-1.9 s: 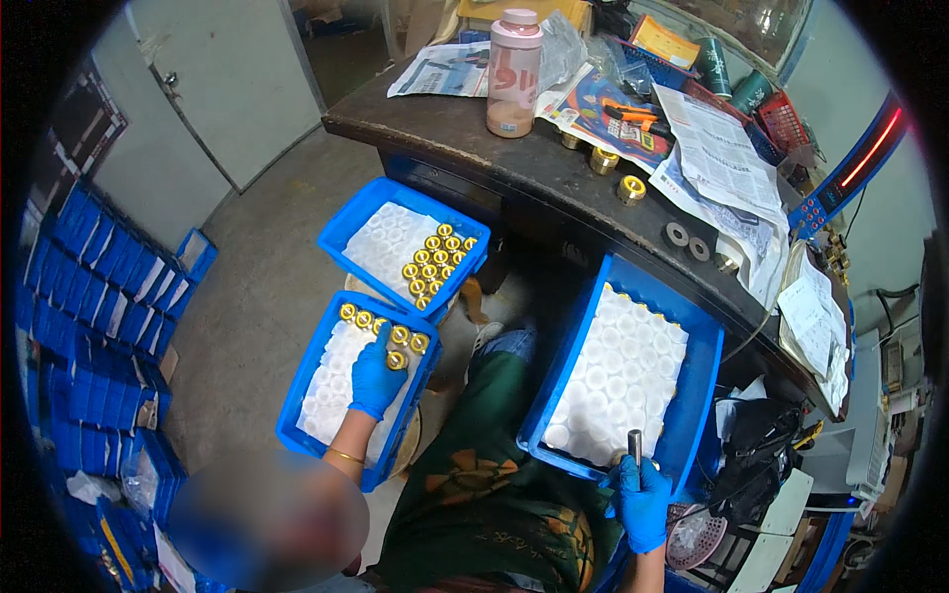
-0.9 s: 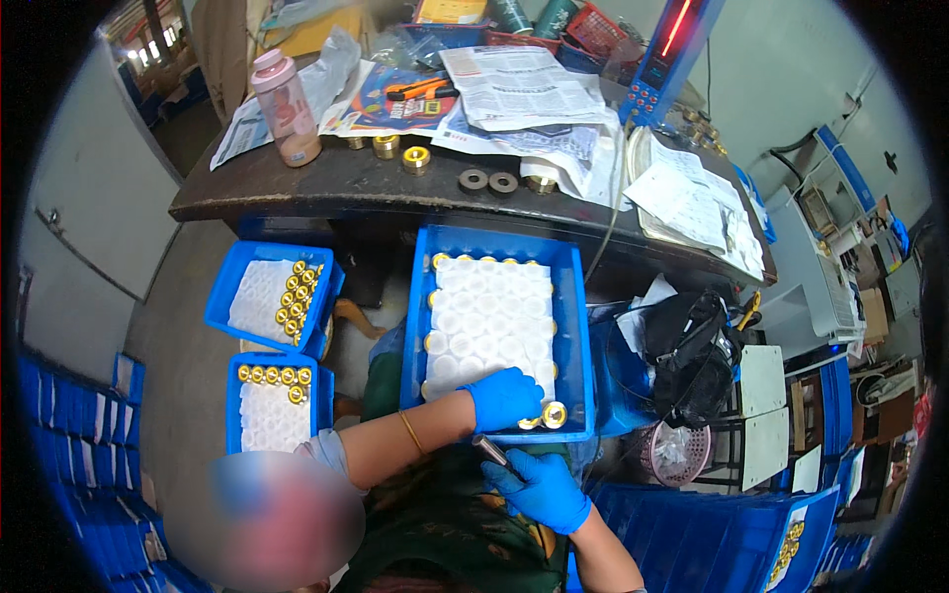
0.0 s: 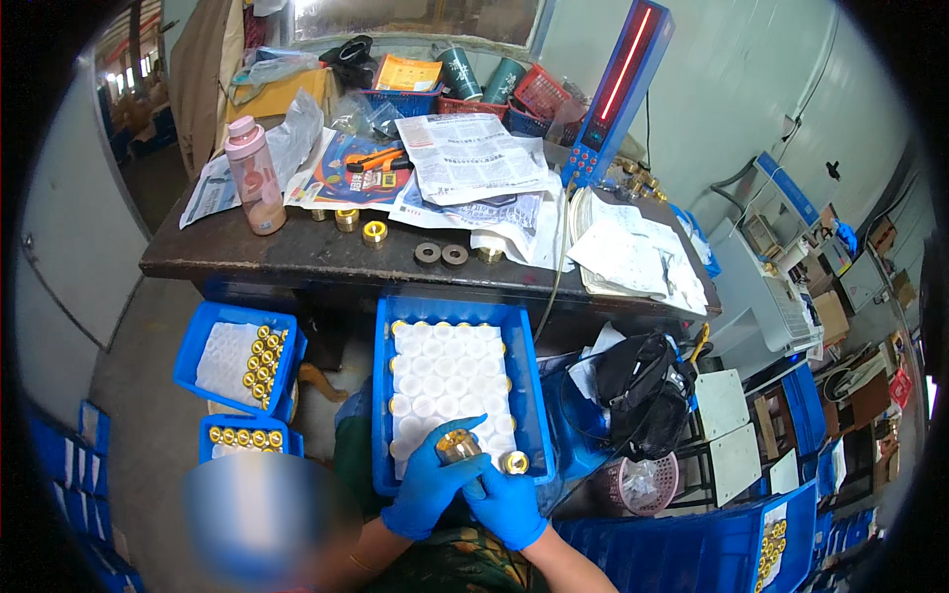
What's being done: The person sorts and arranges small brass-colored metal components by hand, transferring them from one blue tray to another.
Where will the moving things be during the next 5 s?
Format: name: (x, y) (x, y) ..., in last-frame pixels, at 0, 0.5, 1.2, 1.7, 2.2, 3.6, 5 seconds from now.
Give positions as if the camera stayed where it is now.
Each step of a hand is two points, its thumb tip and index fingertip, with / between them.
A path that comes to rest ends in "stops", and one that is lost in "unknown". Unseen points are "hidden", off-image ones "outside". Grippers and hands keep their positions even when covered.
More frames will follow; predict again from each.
metal gauge probe: (474, 468) (494, 459) (470, 457) (465, 463) (452, 480) (480, 462) (516, 422)
round brass fitting: (457, 446) (478, 445) (294, 427) (256, 456) stops
round brass fitting: (515, 463) (515, 463) (515, 463) (515, 463) (515, 463) (463, 444) (233, 453)
left hand: (476, 458)/(471, 431) (481, 467)/(476, 413) (313, 438)/(293, 413) (262, 462)/(242, 439) (416, 439)/(431, 415) (475, 460)/(472, 427) (246, 450)/(234, 443)
right hand: (464, 477)/(473, 474) (469, 477)/(480, 480) (464, 479)/(472, 492) (461, 482)/(469, 496) (452, 503)/(458, 503) (462, 476)/(473, 475) (510, 435)/(507, 457)

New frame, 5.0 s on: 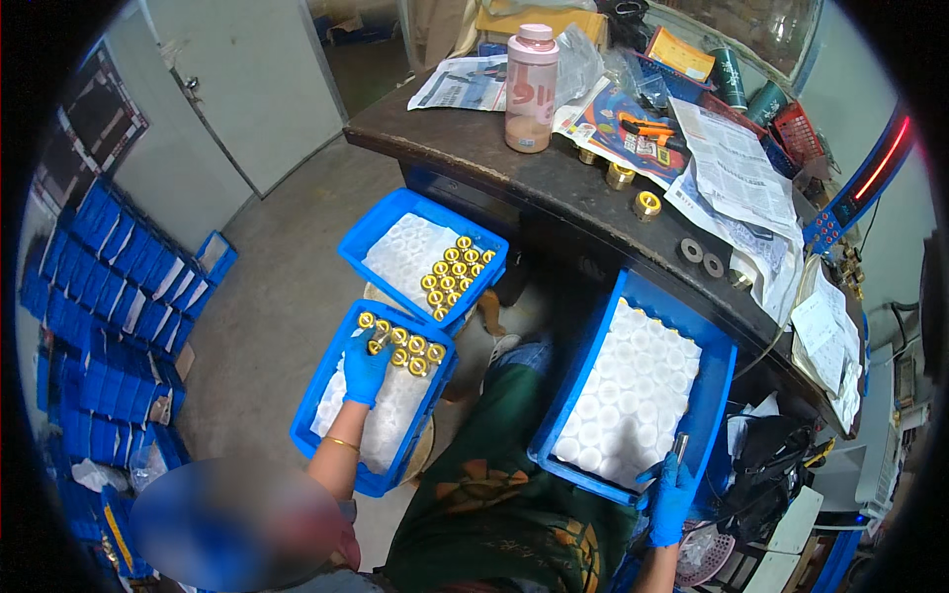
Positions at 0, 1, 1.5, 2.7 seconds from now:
metal gauge probe: (679, 448) (676, 457) (647, 449) (642, 451)
white liner sheet: (632, 393) (624, 381) (635, 362) (748, 194)
round brass fitting: (377, 345) (419, 366) hidden hidden
left hand: (390, 347)/(379, 334) (600, 458)/(606, 451) (619, 386)/(620, 377) (734, 238)/(750, 237)
right hand: (668, 457)/(651, 475) (664, 465)/(641, 481) (629, 465)/(625, 469) (626, 466)/(629, 466)

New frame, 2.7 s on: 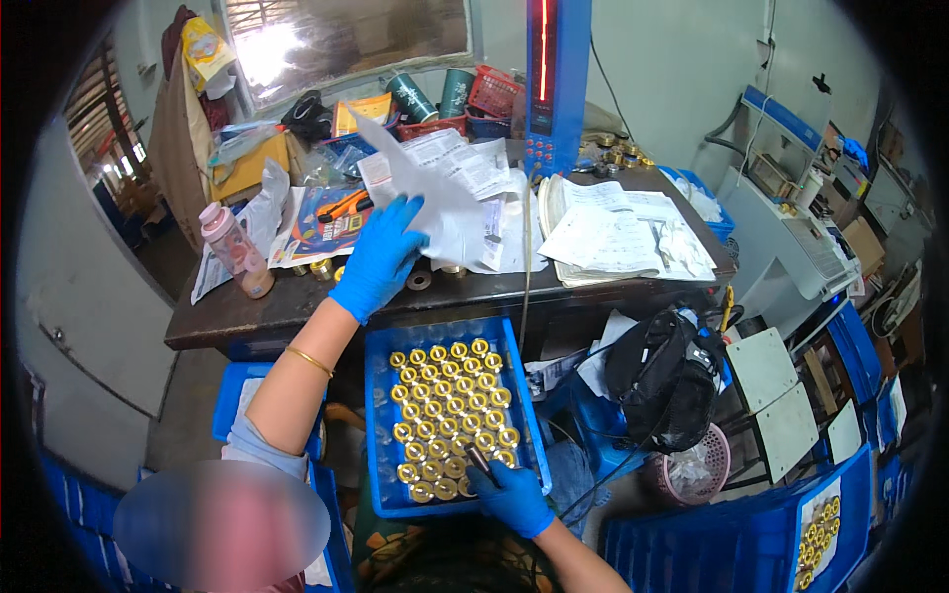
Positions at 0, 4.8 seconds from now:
white liner sheet: (430, 196) (484, 243)

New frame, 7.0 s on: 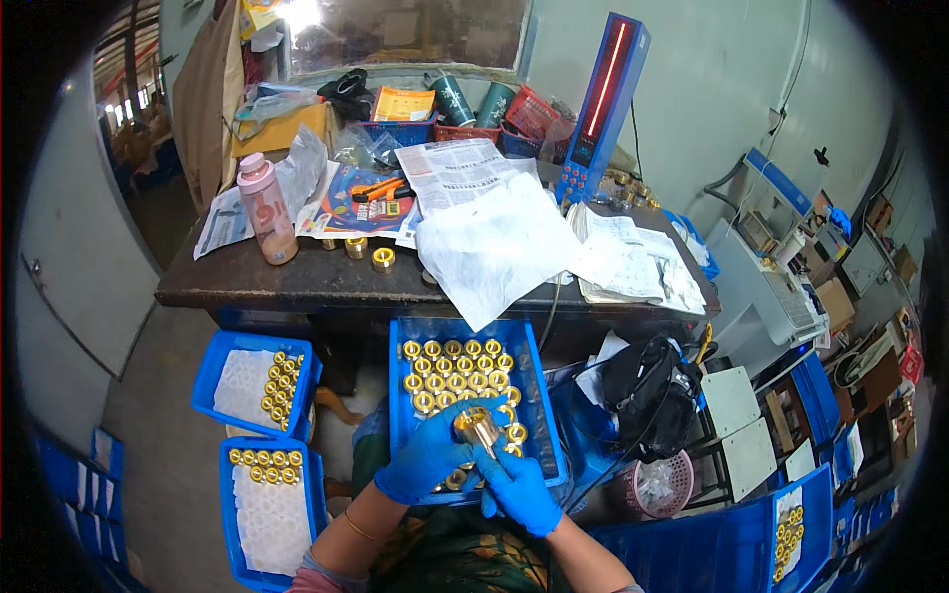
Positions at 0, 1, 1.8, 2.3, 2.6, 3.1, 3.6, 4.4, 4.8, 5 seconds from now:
metal gauge probe: (486, 440) (486, 461) (516, 429) (516, 430) (513, 438) (486, 442) (484, 438) (470, 452) (463, 459) (454, 463)
round brass fitting: (473, 425) (472, 447) (248, 464) (243, 473) stops
round brass fitting: (424, 400) (424, 400) (424, 400) (424, 400) (424, 400) (426, 406) (481, 402) (453, 442) (442, 446) (406, 437)
left hand: (487, 446)/(490, 403) (492, 465)/(470, 406) (261, 465)/(243, 457) (248, 467)/(231, 464) (334, 402)/(326, 384) (428, 401)/(426, 401) (486, 420)/(488, 383) (483, 448)/(480, 410) (464, 466)/(444, 417) (426, 452)/(408, 423)
right hand: (478, 461)/(467, 467) (470, 479)/(478, 475) (509, 444)/(507, 452) (505, 447)/(504, 457) (500, 457)/(502, 464) (478, 457)/(485, 460) (475, 456)/(471, 472) (462, 472)/(473, 467) (455, 479)/(458, 471) (457, 474)/(462, 470)

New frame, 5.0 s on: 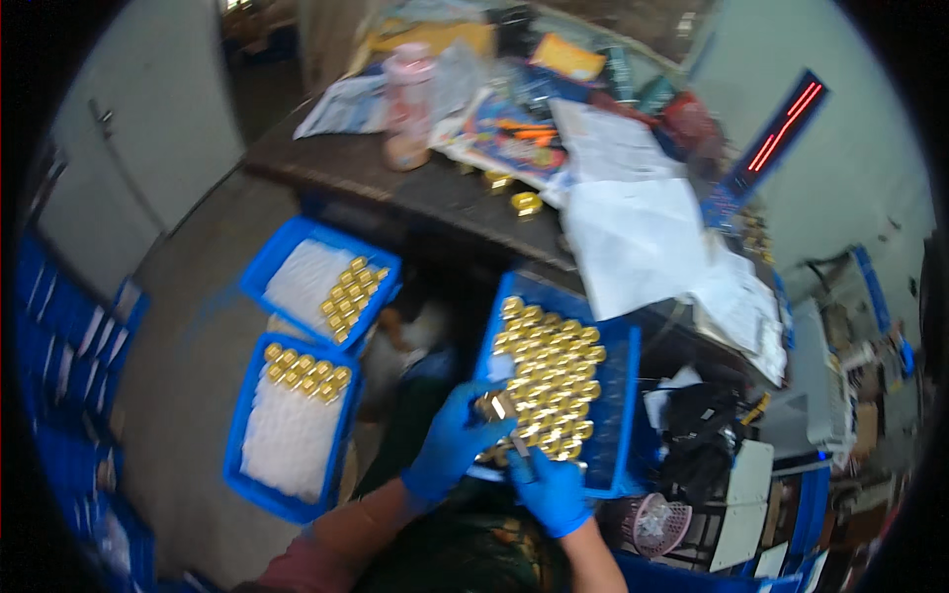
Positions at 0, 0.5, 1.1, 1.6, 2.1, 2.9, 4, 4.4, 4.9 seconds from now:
metal gauge probe: (517, 443) (583, 429) (570, 431) (560, 432) (553, 429) hidden (578, 432) (576, 433) (562, 435)
round brass fitting: (495, 408) (312, 410) (321, 412) (329, 414) stops
round brass fitting: (503, 344) (503, 344) (503, 344) (499, 310) (575, 391) (542, 430) (298, 402) (308, 406) (313, 408)
left hand: (504, 427)/(493, 389) (326, 412)/(306, 381) (346, 393)/(338, 359) (518, 316)/(506, 290) (581, 397)/(587, 371) (570, 447)/(577, 405) (312, 407)/(297, 388) (313, 401)/(300, 387) (512, 356)/(510, 352)
right hand: (517, 456)/(522, 452) (571, 441)/(563, 452) (557, 446)/(552, 456) (547, 444)/(541, 444) (549, 444)/(538, 447) (530, 457)/(539, 456) (565, 445)/(559, 453) (561, 449)/(557, 456) (551, 446)/(550, 453)

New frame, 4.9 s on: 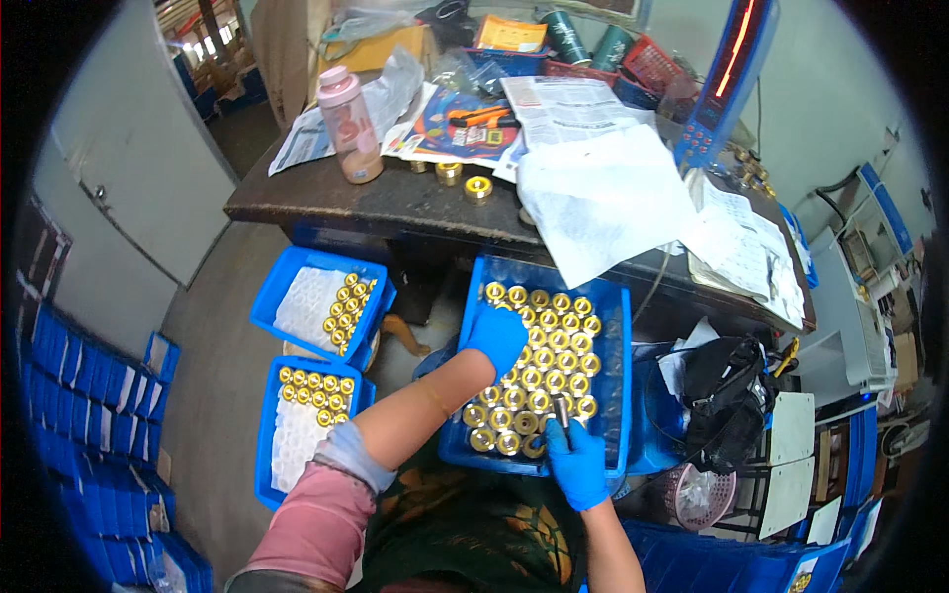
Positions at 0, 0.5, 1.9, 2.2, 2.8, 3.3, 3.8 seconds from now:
metal gauge probe: (562, 414) (548, 419) (520, 425) (581, 413) (581, 410) (565, 412) (561, 411)
round brass fitting: (504, 335) (556, 360) (497, 399) (396, 367) (310, 411) stops
left hand: (511, 340)/(510, 337) (541, 364)/(543, 347) (508, 419)/(500, 379) (413, 383)/(397, 353) (322, 409)/(304, 402) (499, 327)/(501, 309) (510, 318)/(509, 317)
right hand: (549, 427)/(553, 434) (539, 435)/(544, 439) (509, 440)/(517, 433) (561, 432)/(563, 432) (568, 426)/(564, 432) (549, 427)/(554, 436) (548, 426)/(553, 428)

